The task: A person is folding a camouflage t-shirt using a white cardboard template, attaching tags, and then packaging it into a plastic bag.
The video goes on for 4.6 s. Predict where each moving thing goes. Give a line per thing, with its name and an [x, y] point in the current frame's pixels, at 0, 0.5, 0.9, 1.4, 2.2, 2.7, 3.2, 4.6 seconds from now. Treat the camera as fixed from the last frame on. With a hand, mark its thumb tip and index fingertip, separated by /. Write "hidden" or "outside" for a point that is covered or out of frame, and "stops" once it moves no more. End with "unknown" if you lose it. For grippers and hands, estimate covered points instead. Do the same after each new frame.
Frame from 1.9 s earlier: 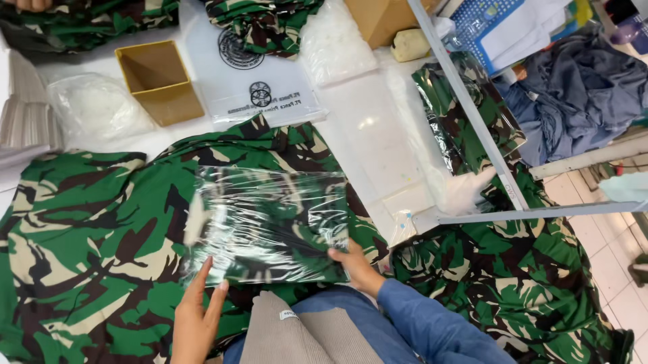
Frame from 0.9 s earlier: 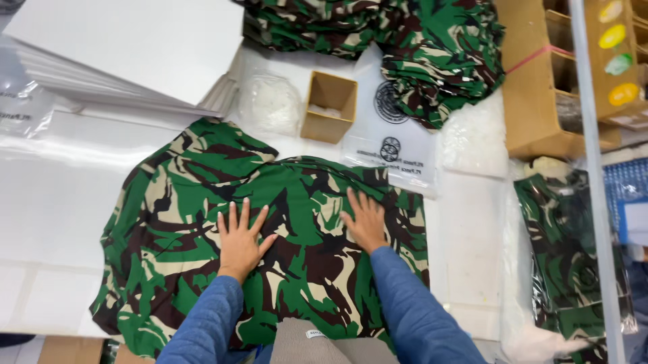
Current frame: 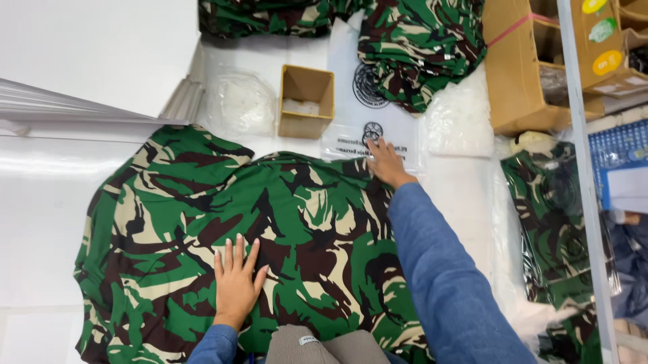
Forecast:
camouflage t-shirt: [253, 248] [253, 248] [253, 248] [253, 248] [253, 248] [253, 248] [261, 235] [285, 228]
white cardboard sheet: [96, 51] [96, 51] [96, 51] [64, 34] [47, 16] outside [302, 274] [229, 268]
left hand: [268, 273]/[258, 245] [264, 270]/[255, 244] [265, 270]/[255, 244] [266, 268]/[255, 243] [148, 316]/[153, 288] outside [95, 353]/[80, 329] outside
right hand: [366, 162]/[368, 143] [294, 163]/[296, 164] [315, 166]/[312, 164] [125, 120]/[118, 78] [155, 100]/[142, 94] outside [355, 286]/[361, 274] [300, 261]/[302, 257]

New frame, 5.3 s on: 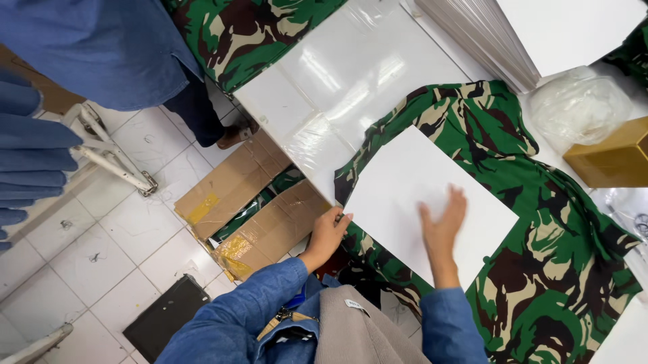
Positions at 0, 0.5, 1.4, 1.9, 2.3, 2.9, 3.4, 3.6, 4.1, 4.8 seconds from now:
camouflage t-shirt: [496, 222] [490, 239] [458, 228] [449, 221] [449, 224] [475, 226] [471, 223] [463, 226] [468, 225] [467, 242]
white cardboard sheet: [430, 207] [442, 204] [403, 147] stops
left hand: [350, 220]/[349, 225] [378, 228]/[388, 219] [415, 217]/[417, 192] [427, 214]/[424, 194] [417, 205]/[412, 200] [427, 202]/[425, 178] [415, 209]/[434, 163] [416, 208]/[434, 162] [416, 209]/[435, 161] [392, 201]/[386, 190]
right hand: [421, 212]/[453, 194] [388, 210]/[410, 181] [504, 334]/[512, 309] outside outside [430, 223]/[432, 208] [509, 119]/[527, 109] [510, 108]/[518, 111] [526, 105]/[537, 109] [395, 206]/[409, 196]

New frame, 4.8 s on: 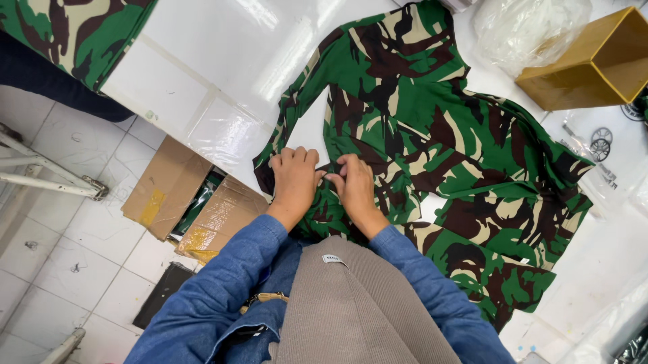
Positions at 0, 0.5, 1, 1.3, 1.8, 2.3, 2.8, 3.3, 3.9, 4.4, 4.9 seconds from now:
camouflage t-shirt: [420, 192] [426, 192] [408, 175] [406, 170] [408, 169] [408, 183] [408, 190] [399, 206] [398, 208] [392, 212] [408, 203]
small clear plastic clip: hidden hidden hidden hidden hidden hidden [335, 167] [305, 154] [311, 156] [322, 162] [322, 162]
left hand: [324, 178]/[314, 169] [325, 160]/[321, 151] [322, 170]/[315, 156] [324, 171]/[316, 157] [327, 173]/[318, 158] [326, 175]/[314, 161] [322, 175]/[311, 158] [320, 174]/[308, 156] [320, 174]/[308, 157] [322, 174]/[308, 157] [319, 171]/[304, 150]
right hand: [328, 182]/[341, 169] [337, 178]/[327, 168] [590, 65]/[588, 75] [582, 61]/[612, 84] [567, 67]/[586, 76] [612, 58]/[611, 65] [337, 171]/[335, 165] [318, 173]/[322, 171] [320, 167]/[321, 163] [319, 168]/[323, 161] [317, 158]/[318, 164]

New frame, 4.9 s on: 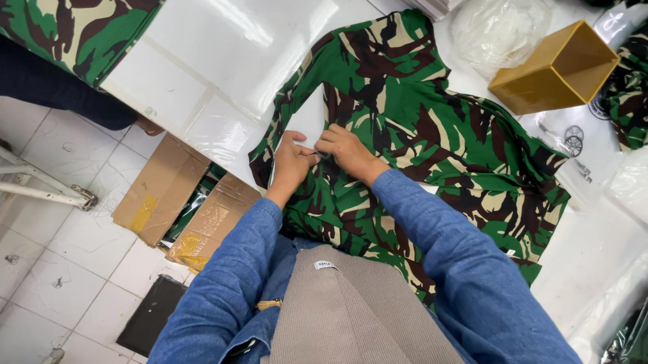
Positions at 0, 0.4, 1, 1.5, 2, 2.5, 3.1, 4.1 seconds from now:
camouflage t-shirt: [405, 192] [414, 205] [421, 198] [429, 205] [431, 207] [401, 207] [346, 179] [416, 218]
white cardboard sheet: [307, 116] [307, 116] [307, 116] [307, 116] [307, 116] [307, 116] [294, 130] [432, 146]
left hand: [319, 164]/[305, 145] [316, 164]/[316, 137] [418, 188]/[428, 197] [419, 191]/[428, 198] [434, 228]/[445, 204] [426, 225]/[443, 197] [322, 215]/[308, 204] [386, 158]/[385, 155]
right hand: [319, 149]/[319, 156] [440, 167]/[429, 154] [553, 248]/[546, 246] [567, 266]/[560, 260] [578, 247]/[584, 241] [540, 219]/[538, 207] [365, 134]/[375, 123] [467, 168]/[470, 167]

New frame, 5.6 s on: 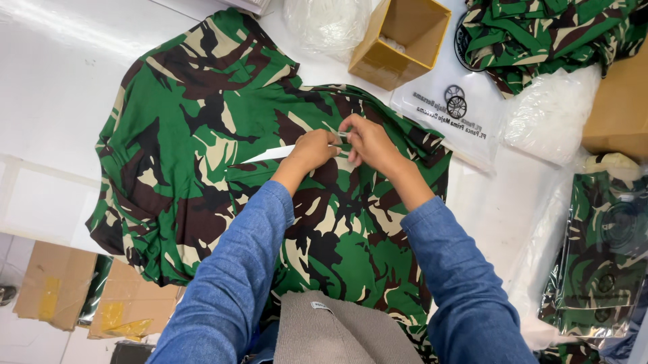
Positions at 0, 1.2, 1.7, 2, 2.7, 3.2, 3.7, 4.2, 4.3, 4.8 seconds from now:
camouflage t-shirt: [314, 227] [324, 226] [310, 219] [297, 218] [303, 214] [303, 218] [307, 221] [302, 192] [310, 177] [313, 211]
white cardboard sheet: [271, 154] [273, 154] [281, 147] [276, 150] [254, 156] [300, 147] [261, 154] [246, 120] [241, 125] [252, 175]
small clear plastic clip: [342, 142] [338, 145] [332, 150] [332, 150] [332, 150] [332, 150] [332, 150] [314, 96] [298, 71] [284, 135]
small clear plastic clip: hidden hidden hidden hidden [240, 158] [239, 162] [244, 167] [203, 165] [208, 191] [248, 241]
left hand: [340, 155]/[339, 150] [341, 152]/[339, 153] [254, 175]/[238, 158] [237, 176]/[225, 172] [238, 171]/[241, 168] [234, 172]/[236, 171] [248, 234]/[234, 222] [264, 251]/[291, 243] [286, 248]/[308, 245] [315, 264]/[318, 254]
right hand: [353, 142]/[342, 136] [342, 145]/[342, 145] [323, 21]/[308, 9] [329, 15]/[319, 16] [242, 158]/[241, 157] [238, 162]/[235, 156] [251, 132]/[259, 128] outside outside [452, 145]/[440, 131]

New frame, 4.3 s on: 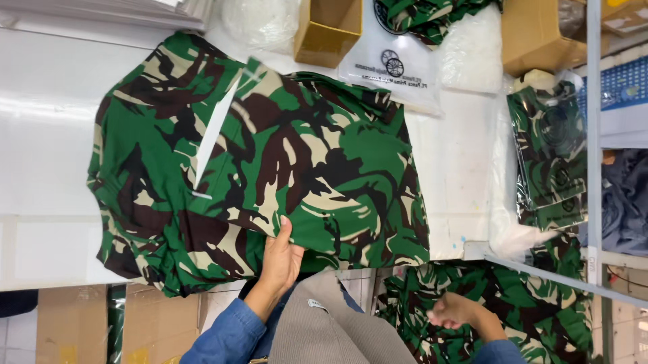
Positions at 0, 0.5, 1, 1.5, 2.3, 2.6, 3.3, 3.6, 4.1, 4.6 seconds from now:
camouflage t-shirt: [289, 167] [301, 201] [301, 207] [301, 207] [349, 202] [348, 210] [324, 227] [325, 227] [319, 205] [328, 196]
white cardboard sheet: [216, 126] [237, 175] [246, 166] hidden hidden [314, 164] [269, 241] [265, 248] [254, 200] [258, 204]
clear printed plastic bag: [393, 53] [386, 48] [401, 43] [287, 128] [207, 127] [192, 140] [198, 143] [198, 144] [190, 143] [191, 139]
small clear plastic clip: [250, 73] [254, 132] [254, 132] hidden hidden hidden hidden hidden hidden hidden
small clear plastic clip: [202, 195] [253, 235] stops
left hand: [286, 222]/[305, 216] [315, 237]/[316, 230] [320, 194]/[318, 186] [237, 155]/[235, 151] [222, 171]/[223, 170] [204, 219]/[181, 213] [249, 210]/[247, 190] [253, 214]/[247, 188] [221, 227]/[211, 205] [219, 231]/[197, 213]
right hand: [428, 320]/[438, 331] [399, 105]/[386, 96] [442, 50]/[428, 48] [279, 220]/[260, 212] [368, 158]/[360, 144] [389, 178]/[391, 162] [309, 192]/[300, 187] [302, 195]/[289, 188] [301, 157]/[298, 134] [316, 260]/[288, 239]

